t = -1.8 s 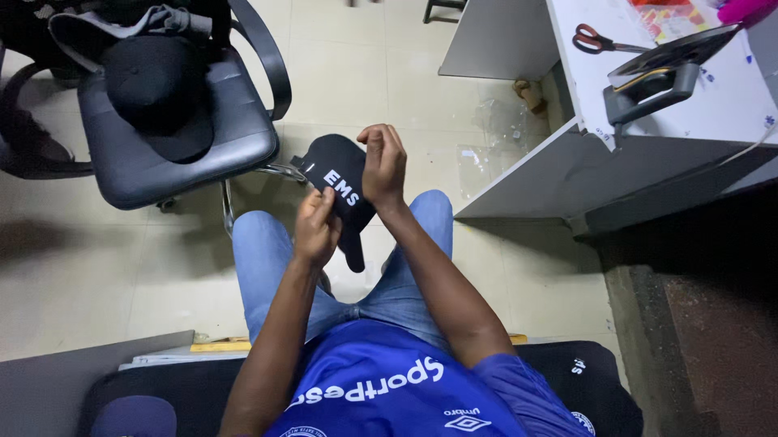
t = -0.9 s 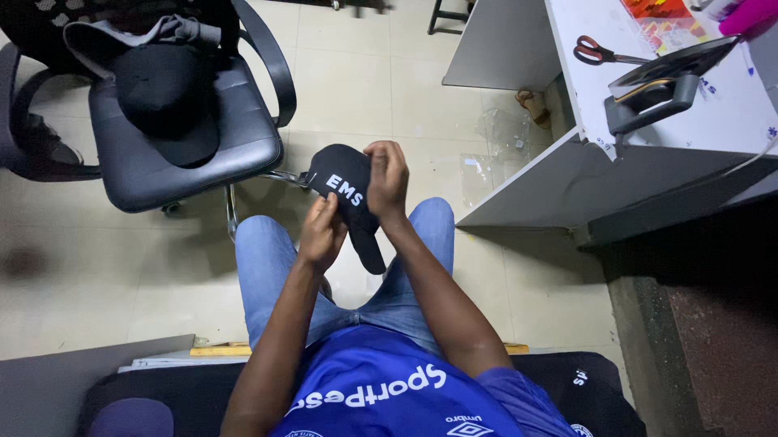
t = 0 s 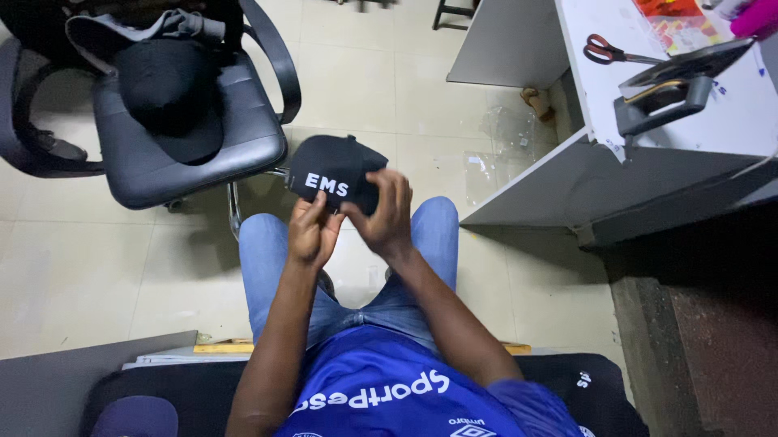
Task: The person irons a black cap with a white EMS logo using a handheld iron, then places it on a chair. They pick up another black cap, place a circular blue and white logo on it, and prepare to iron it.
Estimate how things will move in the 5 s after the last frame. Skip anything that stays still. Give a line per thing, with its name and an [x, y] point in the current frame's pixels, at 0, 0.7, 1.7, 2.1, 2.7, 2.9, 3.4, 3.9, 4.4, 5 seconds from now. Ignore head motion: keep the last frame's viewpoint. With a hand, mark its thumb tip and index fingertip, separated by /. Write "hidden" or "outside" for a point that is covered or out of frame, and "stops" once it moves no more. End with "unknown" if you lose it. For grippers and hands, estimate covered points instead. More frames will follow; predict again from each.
black cap with white EMS lettering: [336, 174] [329, 173] [324, 172] [316, 178] [315, 177] [317, 175] [323, 171] [319, 175] [322, 200] [320, 227]
left hand: [323, 191]/[328, 176] [323, 196]/[320, 183] [323, 199]/[312, 181] [333, 199]/[323, 182] [334, 221]/[329, 208] [341, 220]/[325, 194] [322, 204]/[344, 219] [335, 206]/[343, 237] [331, 193]/[348, 222] [279, 175]/[290, 193]
right hand: [341, 209]/[369, 178] [390, 209]/[374, 206] [384, 208]/[371, 206] [373, 218]/[362, 213] [337, 154]/[338, 156] [349, 150]/[349, 156] [350, 151]/[352, 157] [341, 148]/[347, 157] [324, 154]/[335, 160] [353, 230]/[343, 211]

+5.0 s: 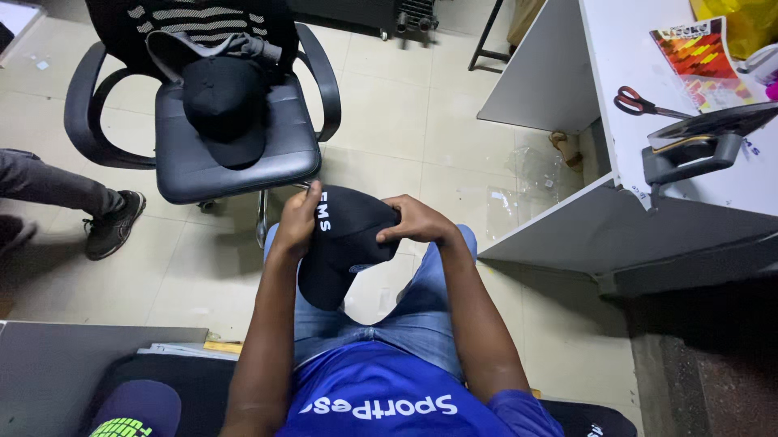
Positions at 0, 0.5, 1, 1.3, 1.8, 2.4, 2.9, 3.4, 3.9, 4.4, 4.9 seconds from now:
black cap with white EMS lettering: [345, 235] [351, 246] [344, 225] [339, 229] [348, 228] [340, 227] [364, 244] [404, 255] [525, 380] outside outside
left hand: [314, 183]/[322, 201] [323, 205]/[342, 202] [307, 218]/[317, 234] [299, 237]/[326, 213] [303, 235]/[319, 223] [316, 217]/[344, 209] [325, 227]/[333, 213] [380, 205]/[394, 211] [526, 350]/[533, 341] outside outside/[536, 436]
right hand: [376, 242]/[369, 223] [380, 247]/[379, 233] [372, 217]/[374, 216] [368, 202]/[376, 207] [376, 175]/[375, 192] [370, 169]/[366, 193] [384, 213]/[389, 213] [447, 253]/[439, 238] [558, 422]/[582, 403] outside outside

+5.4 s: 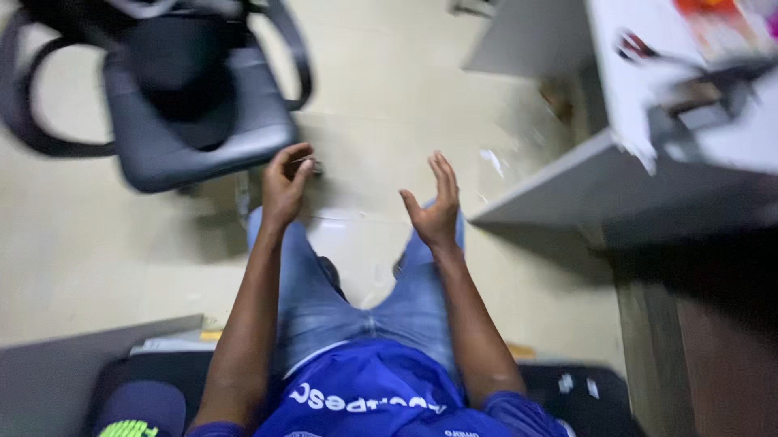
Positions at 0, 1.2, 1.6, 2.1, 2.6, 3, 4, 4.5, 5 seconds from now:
plain black cap: [182, 73] [132, 50] [202, 123] [230, 177] [203, 201] [187, 215] [180, 231] [177, 265] outside
left hand: [310, 164]/[308, 147] [150, 99]/[147, 89] [202, 157]/[196, 153] [203, 215]/[188, 212] [220, 228]/[191, 189] [153, 246]/[196, 198] [230, 228]/[233, 223] [190, 291]/[212, 281] outside
right hand: [401, 191]/[430, 159] [203, 105]/[163, 74] [247, 142]/[237, 127] [287, 171]/[278, 160] [267, 237]/[249, 221] [252, 272]/[227, 257] [264, 269]/[249, 259] [197, 366]/[153, 346] outside

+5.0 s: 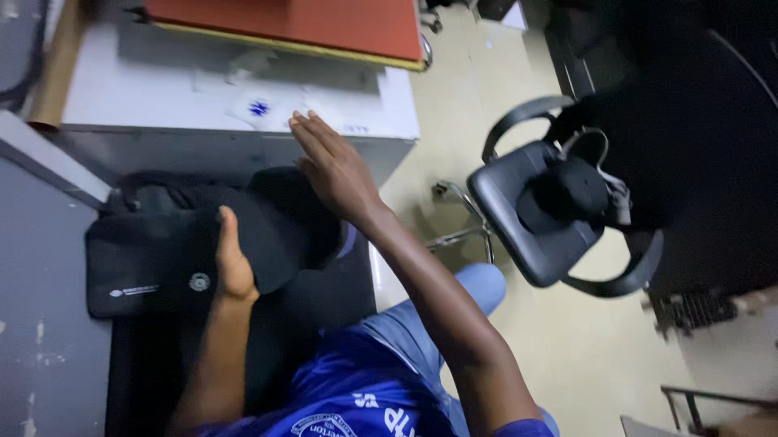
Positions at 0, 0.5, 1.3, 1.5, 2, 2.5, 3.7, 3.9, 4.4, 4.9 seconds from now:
plain black cap: [280, 227] [241, 222] [252, 218] [255, 219] [257, 226] [373, 234] [639, 425] [586, 395] [563, 399] [556, 405]
round blue and white logo transfer: [258, 108] [258, 108] [250, 108] [249, 107] [248, 83] [447, 186] [594, 419] [591, 421] [571, 420] [564, 419]
left hand: [221, 212]/[256, 191] [170, 214]/[199, 196] [194, 221]/[217, 200] [192, 224]/[215, 205] [189, 233]/[214, 215] [323, 263]/[347, 244] [599, 392]/outside [552, 365]/[581, 409] [560, 364]/[575, 390] [584, 372]/[589, 401]
right hand: [297, 160]/[292, 125] [273, 119]/[262, 114] [262, 116]/[252, 105] [258, 115]/[250, 107] [264, 92]/[261, 90] [456, 197]/[455, 191] [590, 434]/[595, 418] [579, 429]/[597, 415] [557, 432]/[582, 410] [556, 418]/[581, 408]

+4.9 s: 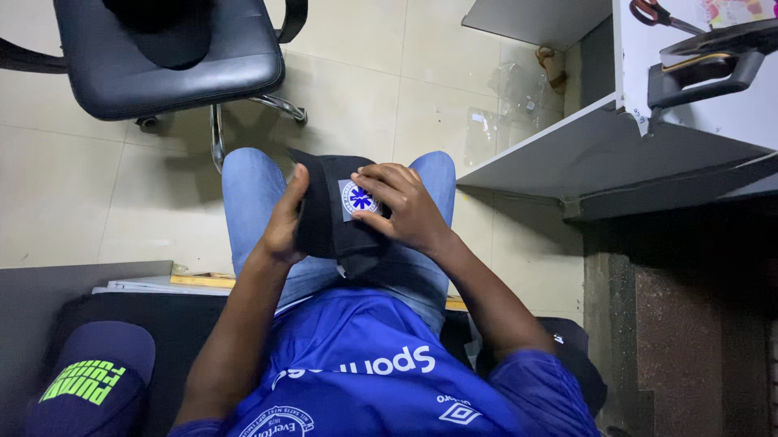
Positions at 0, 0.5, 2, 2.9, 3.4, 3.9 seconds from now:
plain black cap: [339, 209] [342, 209] [355, 210] [355, 210] [362, 190] [366, 178]
round blue and white logo transfer: [360, 199] [363, 201] [376, 196] [374, 196] [375, 176] [381, 164]
left hand: [310, 165]/[352, 163] [316, 170]/[356, 168] [335, 162]/[374, 174] [331, 164]/[372, 173] [316, 155]/[358, 150] [318, 147]/[359, 140]
right hand: [351, 214]/[352, 179] [354, 220]/[355, 182] [366, 223]/[364, 173] [366, 229]/[368, 170] [645, 105]/[689, 100] [700, 84]/[723, 88]

